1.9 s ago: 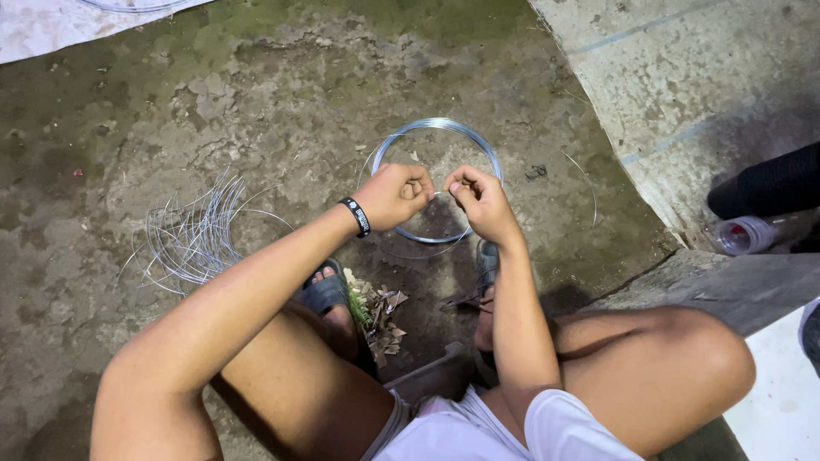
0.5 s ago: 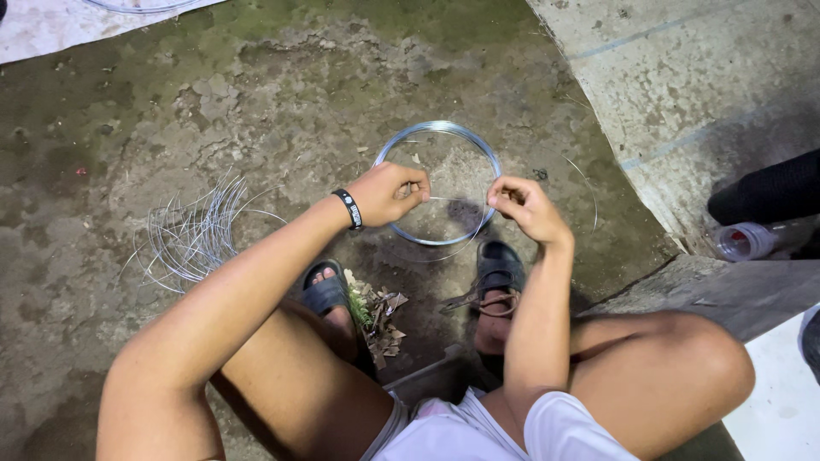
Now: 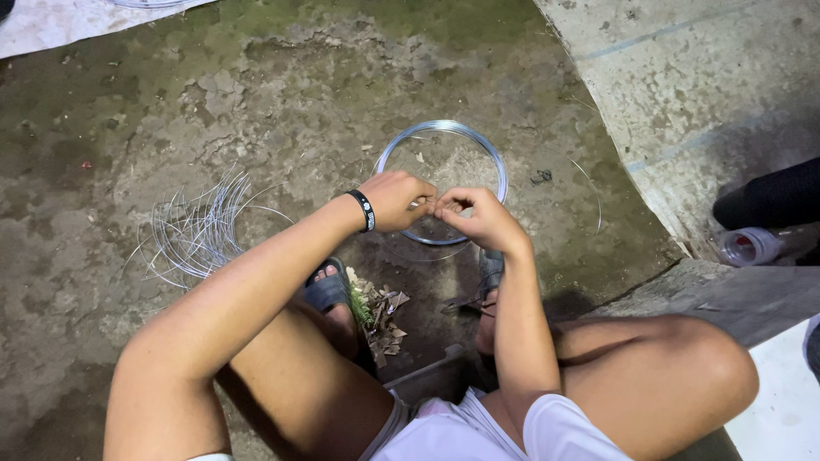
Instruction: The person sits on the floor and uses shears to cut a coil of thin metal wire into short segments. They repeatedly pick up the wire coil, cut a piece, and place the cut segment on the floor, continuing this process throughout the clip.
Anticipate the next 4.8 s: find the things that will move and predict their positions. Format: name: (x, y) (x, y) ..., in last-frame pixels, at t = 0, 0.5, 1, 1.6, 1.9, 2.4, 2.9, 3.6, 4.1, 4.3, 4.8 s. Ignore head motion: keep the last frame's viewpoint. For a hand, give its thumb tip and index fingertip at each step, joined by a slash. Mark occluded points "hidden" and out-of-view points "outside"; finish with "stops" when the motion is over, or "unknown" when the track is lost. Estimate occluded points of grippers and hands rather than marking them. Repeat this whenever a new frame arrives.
thin wire strand: (436, 202) (449, 193) (434, 188) (412, 150) (408, 140) (427, 152) (437, 166) (431, 160) (425, 143) (420, 143) (434, 158)
left hand: (427, 209)/(428, 209) (442, 209)/(441, 194) (434, 193)/(435, 193) (422, 161)/(422, 165) (414, 146)/(416, 150) (434, 163)/(433, 165) (439, 174)/(439, 175) (432, 163)/(432, 164) (426, 144)/(426, 146) (421, 145)/(421, 146) (435, 165)/(434, 166)
right hand: (438, 216)/(436, 211) (445, 207)/(444, 205) (445, 193)/(444, 195) (444, 192)/(444, 192) (447, 195)/(447, 196) (451, 195)/(446, 192) (445, 188)/(445, 189) (441, 194)/(439, 189) (435, 194)/(436, 196) (432, 198)/(432, 200) (437, 187)/(436, 187)

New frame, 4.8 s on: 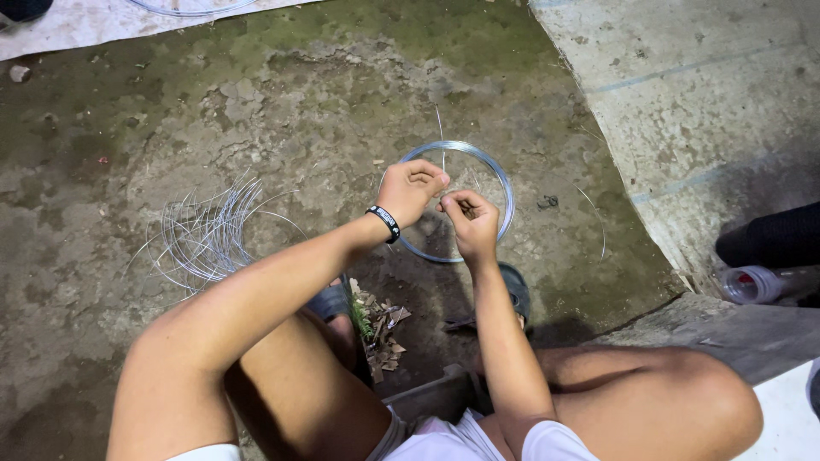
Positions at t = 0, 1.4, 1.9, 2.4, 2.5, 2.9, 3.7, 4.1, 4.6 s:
metal shears with tan handles: (464, 325) (464, 325) (477, 321) (477, 323) (477, 321) (476, 318) (466, 312) (514, 266) (504, 273)
thin wire strand: (445, 172) (442, 160) (443, 160) (439, 162) (439, 160) (441, 163) (433, 161) stops
left hand: (445, 178)/(443, 180) (438, 169)/(437, 172) (438, 170)/(433, 173) (437, 168)/(432, 171) (438, 169)/(431, 171) (438, 172)/(432, 173) (431, 170)/(425, 173) stops
right hand: (445, 199)/(444, 199) (425, 207)/(427, 202) (488, 321)/(467, 303) (514, 340)/(480, 306) (515, 340)/(483, 307) (486, 323)/(479, 305) (494, 314)/(494, 309) (512, 305)/(517, 309) (502, 285)/(522, 289)

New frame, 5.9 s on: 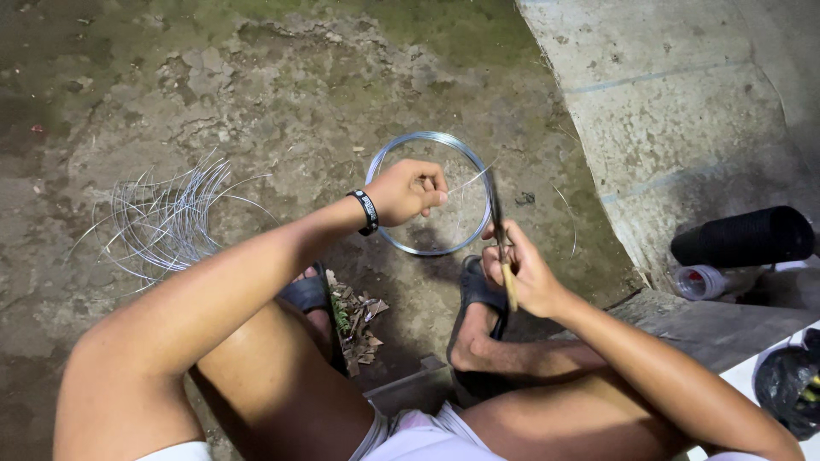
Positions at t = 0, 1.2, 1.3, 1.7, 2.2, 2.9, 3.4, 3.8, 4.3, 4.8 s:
metal shears with tan handles: (501, 241) (490, 235) (492, 234) (495, 229) (497, 227) (497, 235) (520, 221) (533, 209) (537, 210) (541, 211)
thin wire strand: (454, 191) (465, 192) (467, 193) (466, 210) (468, 214) (468, 217) (471, 215) (486, 225) stops
left hand: (444, 199)/(440, 200) (461, 201)/(459, 201) (460, 203)/(461, 202) (465, 208)/(463, 212) (464, 212)/(463, 215) (466, 220)/(464, 220) (470, 216)/(466, 216) (483, 227)/(479, 229) stops
right hand: (486, 266)/(483, 236) (473, 254)/(469, 226) (474, 252)/(468, 225) (478, 251)/(468, 223) (477, 250)/(471, 223) (479, 263)/(473, 232) (481, 240)/(480, 226) (490, 225)/(491, 221) stops

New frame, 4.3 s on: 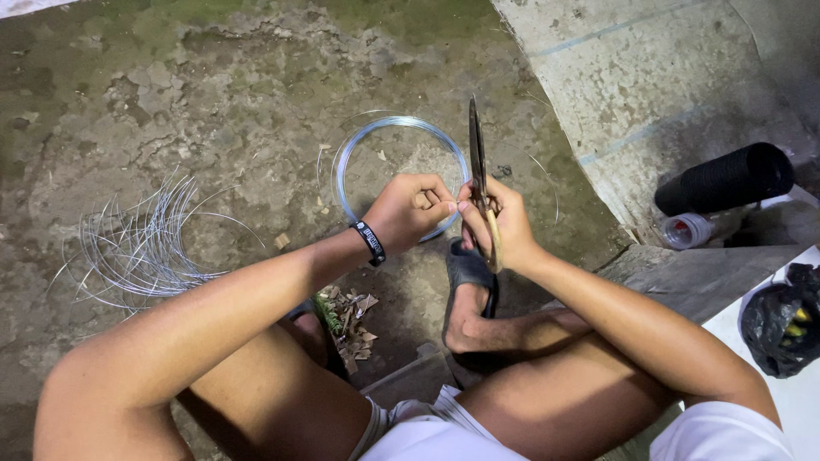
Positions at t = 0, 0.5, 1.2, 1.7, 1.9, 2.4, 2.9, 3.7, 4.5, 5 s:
metal shears with tan handles: (480, 187) (483, 188) (500, 169) (477, 178) (460, 180) (365, 154) (419, 263) (429, 256) stops
thin wire strand: (457, 205) (460, 205) (331, 132) (192, 252) hidden hidden hidden hidden hidden hidden
thin wire strand: hidden hidden hidden hidden (177, 257) (378, 180) (280, 128) (189, 89) (253, 108) (351, 111)
short wire piece: (374, 111) (374, 111) (374, 111) (374, 111) (374, 111) (374, 111) (374, 111) (374, 111) (395, 109) (457, 74)
left hand: (456, 207)/(446, 213) (458, 208)/(449, 213) (333, 135)/(332, 127) (187, 264)/(196, 255) (182, 268)/(185, 260) (379, 194)/(373, 192) (270, 124)/(291, 141) (183, 92)/(206, 103) (252, 121)/(254, 104) (338, 139)/(361, 117)
right hand: (458, 204)/(462, 200) (459, 202)/(462, 201) (492, 173)/(494, 177) (482, 185)/(484, 186) (470, 188)/(473, 192) (387, 168)/(389, 172) (432, 271)/(428, 245) (318, 198)/(325, 194) (370, 119)/(375, 118) (462, 77)/(464, 83)

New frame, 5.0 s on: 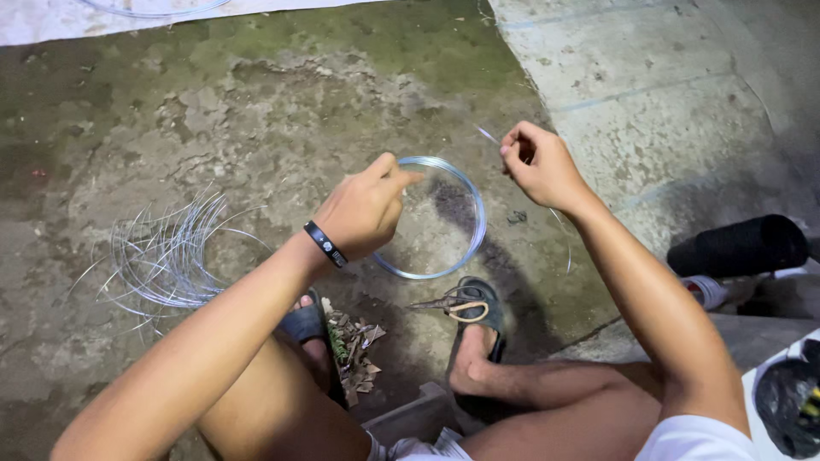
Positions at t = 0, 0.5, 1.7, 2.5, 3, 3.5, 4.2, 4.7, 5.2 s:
thin wire strand: (407, 173) (486, 222) (476, 243) (474, 235) (475, 228) (475, 233) (491, 241) stops
short wire piece: (495, 140) (485, 219) (483, 243) (487, 236) (491, 233) (490, 235) (492, 241) stops
left hand: (392, 197)/(416, 179) (461, 234)/(489, 228) (472, 247)/(473, 239) (468, 233)/(464, 228) (466, 228)/(462, 224) (466, 233)/(463, 229) (487, 243)/(486, 238) stops
right hand: (505, 148)/(506, 153) (493, 223)/(488, 225) (493, 247)/(492, 243) (510, 247)/(509, 239) (513, 247)/(509, 233) (512, 243)/(516, 237) (502, 253)/(510, 239) (499, 255)/(500, 245) (497, 249)/(497, 247)

